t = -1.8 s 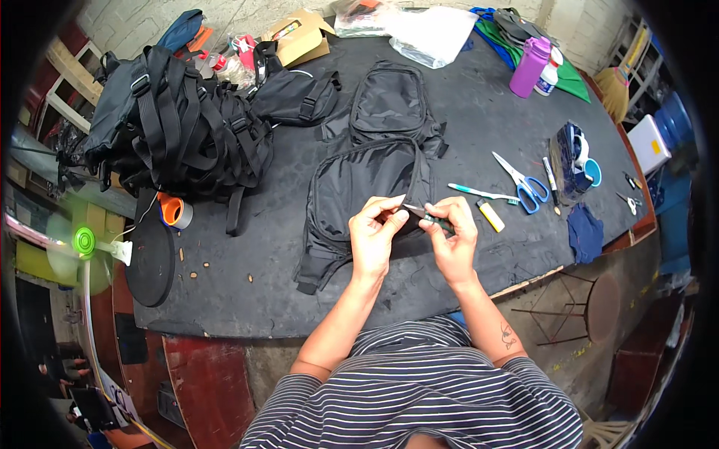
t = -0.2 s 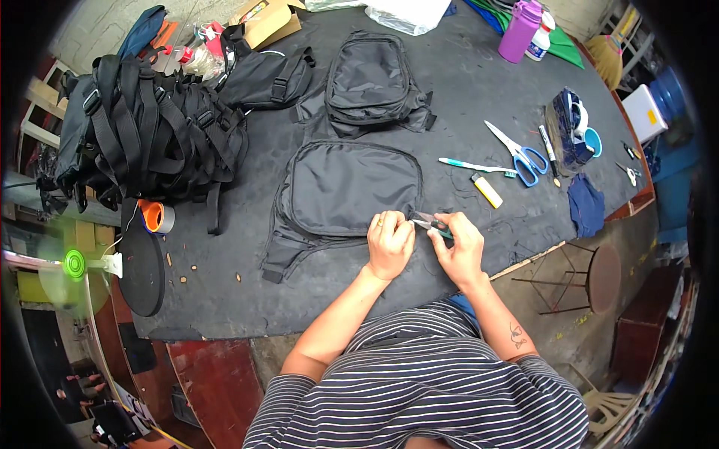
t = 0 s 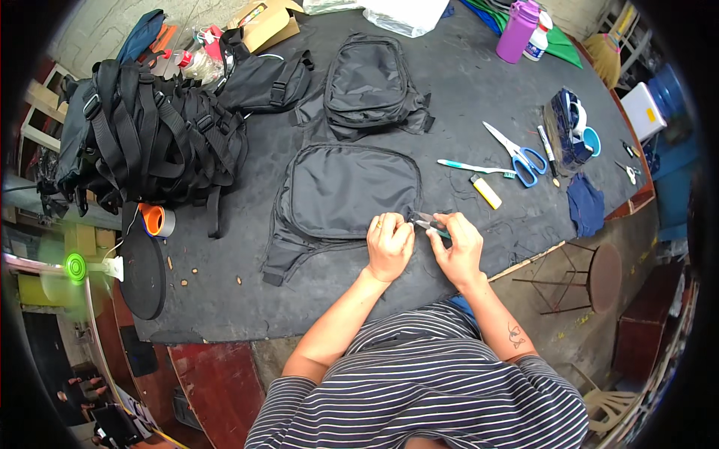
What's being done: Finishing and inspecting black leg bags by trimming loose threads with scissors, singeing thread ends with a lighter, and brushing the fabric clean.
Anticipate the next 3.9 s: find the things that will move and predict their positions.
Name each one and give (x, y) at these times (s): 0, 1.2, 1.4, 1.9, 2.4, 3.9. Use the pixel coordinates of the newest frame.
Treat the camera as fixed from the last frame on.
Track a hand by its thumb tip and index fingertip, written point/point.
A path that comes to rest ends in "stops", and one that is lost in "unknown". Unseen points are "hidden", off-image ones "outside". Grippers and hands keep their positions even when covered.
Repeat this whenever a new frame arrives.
black leg bag: (346, 198) (352, 197) (350, 198) (353, 188) (352, 184) (360, 186)
green-handled thread snips: (433, 228) (412, 218) (387, 237) (392, 241) (393, 237) (433, 254)
left hand: (409, 227)/(404, 233) (344, 263)/(331, 240) (358, 260)/(351, 249) (361, 253)/(351, 230) (366, 247)/(356, 224) (404, 243)/(404, 233)
right hand: (433, 232)/(440, 220) (400, 234)/(417, 204) (392, 242)/(390, 224) (398, 258)/(390, 234) (392, 254)/(386, 231) (425, 263)/(437, 252)

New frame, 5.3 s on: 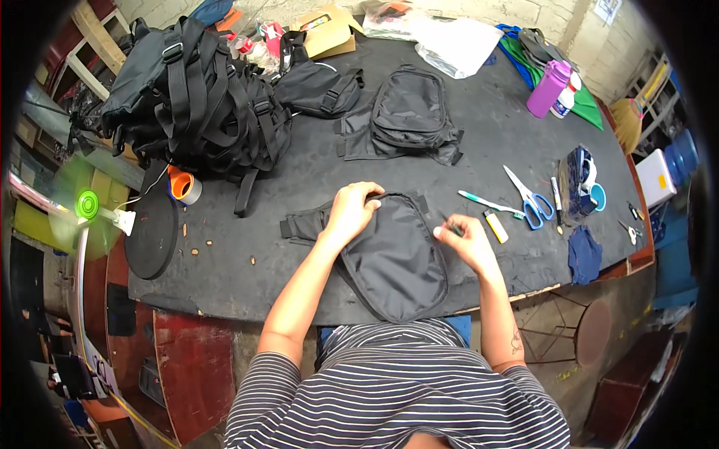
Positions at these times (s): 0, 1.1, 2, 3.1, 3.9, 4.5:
black leg bag: (390, 254) (387, 253) (388, 253) (392, 229) (379, 219) (388, 220)
green-handled thread snips: (454, 228) (436, 207) (462, 192) (474, 220) (455, 250) (457, 249)
left hand: (379, 204)/(381, 190) (416, 203)/(413, 199) (370, 195)/(366, 192) (346, 215)/(347, 207) (367, 151)/(366, 140) (409, 158)/(401, 153)
right hand: (437, 233)/(443, 234) (426, 213)/(430, 209) (458, 199)/(465, 185) (455, 220)/(461, 227) (448, 263)/(451, 253) (448, 263)/(453, 255)

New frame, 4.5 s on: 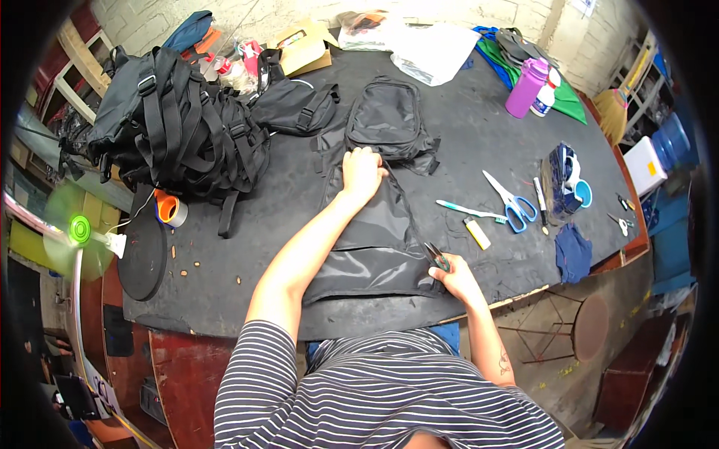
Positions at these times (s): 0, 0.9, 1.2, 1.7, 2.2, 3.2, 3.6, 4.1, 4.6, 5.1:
black leg bag: (371, 232) (352, 262) (369, 143) (370, 162) (367, 164) (355, 218) (355, 218) (323, 198) (302, 203) (302, 203)
green-handled thread snips: (438, 258) (458, 220) (480, 172) (409, 168) (417, 161) (483, 236) (467, 242) stops
left hand: (385, 171)/(376, 166) (307, 195)/(319, 196) (343, 180)/(347, 184) (372, 198)/(371, 205) (370, 202)/(369, 209) (189, 316)/(180, 313) (247, 271)/(220, 245) (274, 205)/(267, 190) (340, 283)/(340, 262) (351, 251)/(347, 226)
right hand: (430, 273)/(435, 264) (457, 235)/(450, 224) (466, 185)/(467, 154) (410, 178)/(418, 159) (417, 164)/(422, 149) (467, 236)/(467, 232) (457, 242)/(456, 239) (456, 243)/(454, 241) (456, 240)/(467, 226) (464, 239)/(462, 241)

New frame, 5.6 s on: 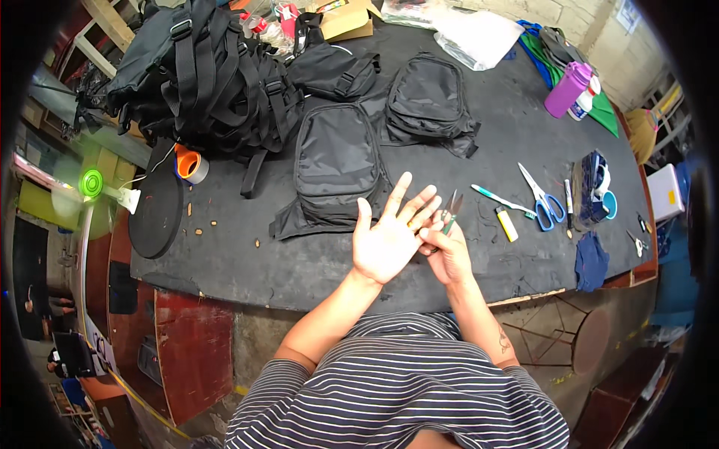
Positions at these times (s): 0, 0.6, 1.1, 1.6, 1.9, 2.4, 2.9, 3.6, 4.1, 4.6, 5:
black leg bag: (337, 168) (337, 168) (337, 168) (337, 168) (337, 168) (337, 168) (344, 167) (391, 184) (393, 178) (418, 155) (423, 127)
green-handled thread snips: (451, 213) (446, 226) (444, 224) (470, 230) (457, 231) (458, 232) (457, 226) (463, 205) (466, 211) (515, 167) (501, 164)
left hand: (359, 196)/(410, 176) (385, 224)/(431, 194) (356, 198)/(407, 178) (338, 196)/(359, 183) (278, 186)/(330, 156) (293, 187)/(315, 188) (308, 183)/(306, 178) (338, 194)/(334, 181) (333, 191)/(335, 190) (347, 118)/(345, 124) (437, 163)/(410, 139)
right hand: (426, 231)/(437, 225) (417, 230)/(426, 226) (412, 229)/(425, 229) (454, 228)/(456, 231) (441, 233)/(445, 236) (442, 233)/(446, 236) (442, 228)/(444, 232) (436, 208)/(448, 195) (438, 214)/(451, 206) (513, 178)/(485, 154) (467, 158)/(478, 167)

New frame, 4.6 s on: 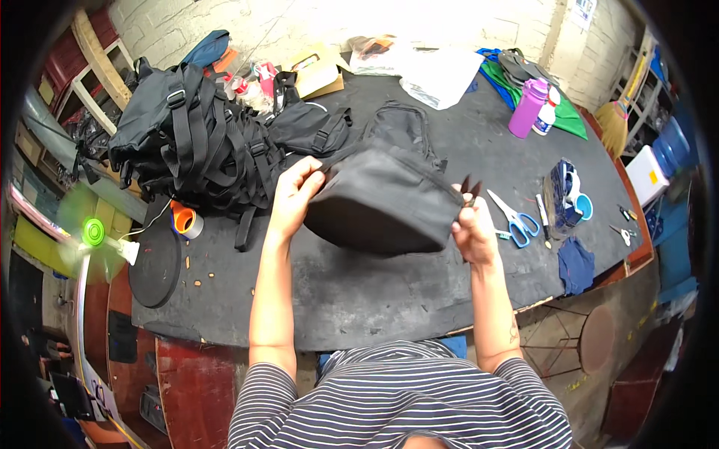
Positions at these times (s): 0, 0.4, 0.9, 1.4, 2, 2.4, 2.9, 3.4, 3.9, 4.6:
black leg bag: (384, 200) (387, 174) (390, 170) (380, 199) (367, 200) (366, 205) (350, 207) stops
green-handled thread snips: (469, 195) (459, 195) (456, 198) (424, 203) (396, 207) (399, 207) (378, 206) (374, 204) (361, 198) (366, 199)
left hand: (321, 174)/(320, 179) (399, 204)/(373, 187) (400, 227)/(408, 191) (372, 226)/(371, 203) (339, 201)/(341, 191) (353, 202)/(348, 187) (322, 202)/(323, 200) (307, 192)/(323, 189) (320, 199)/(326, 197) (327, 204)/(327, 195)
right hand: (466, 205)/(442, 189) (428, 196)/(439, 201) (427, 208)/(434, 195) (395, 220)/(413, 216) (368, 226)/(382, 216) (373, 225)/(392, 217) (366, 219)/(382, 195) (370, 210)/(381, 194) (364, 205)/(371, 192) (361, 208)/(374, 192)

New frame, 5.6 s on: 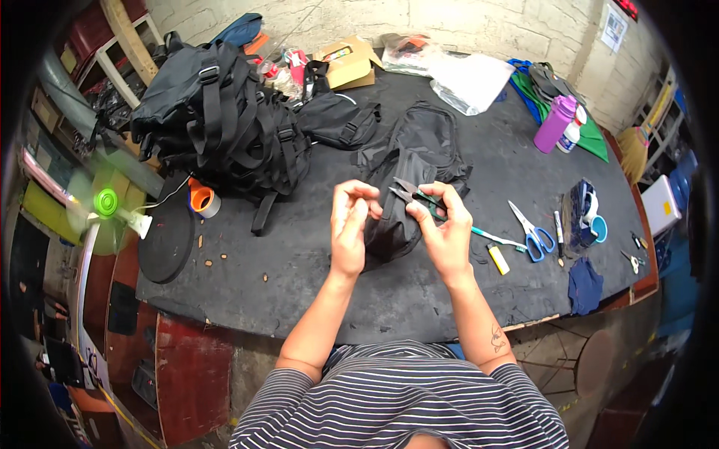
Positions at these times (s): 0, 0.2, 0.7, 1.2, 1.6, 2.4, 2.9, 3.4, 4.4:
black leg bag: (393, 208) (398, 202) (408, 202) (406, 203) (398, 228) (394, 232) (395, 233) (397, 228) (357, 215)
green-handled thread snips: (418, 198) (453, 202) (463, 222) (462, 231) (480, 250) (461, 270) (459, 268) (479, 277) (486, 276)
left hand: (371, 204)/(369, 191) (410, 228)/(409, 214) (434, 212)/(437, 204) (434, 216)/(438, 209) (450, 267)/(449, 257) (443, 272)/(441, 273) (442, 273)/(441, 273) (427, 261)/(428, 255) (354, 241)/(381, 212)
right hand: (411, 207)/(426, 194) (426, 205)/(445, 185) (451, 229)/(464, 211) (449, 234)/(459, 223) (463, 252)/(466, 255) (461, 275)/(469, 263) (463, 277)/(468, 265) (472, 277)/(480, 267) (480, 275)/(485, 268)

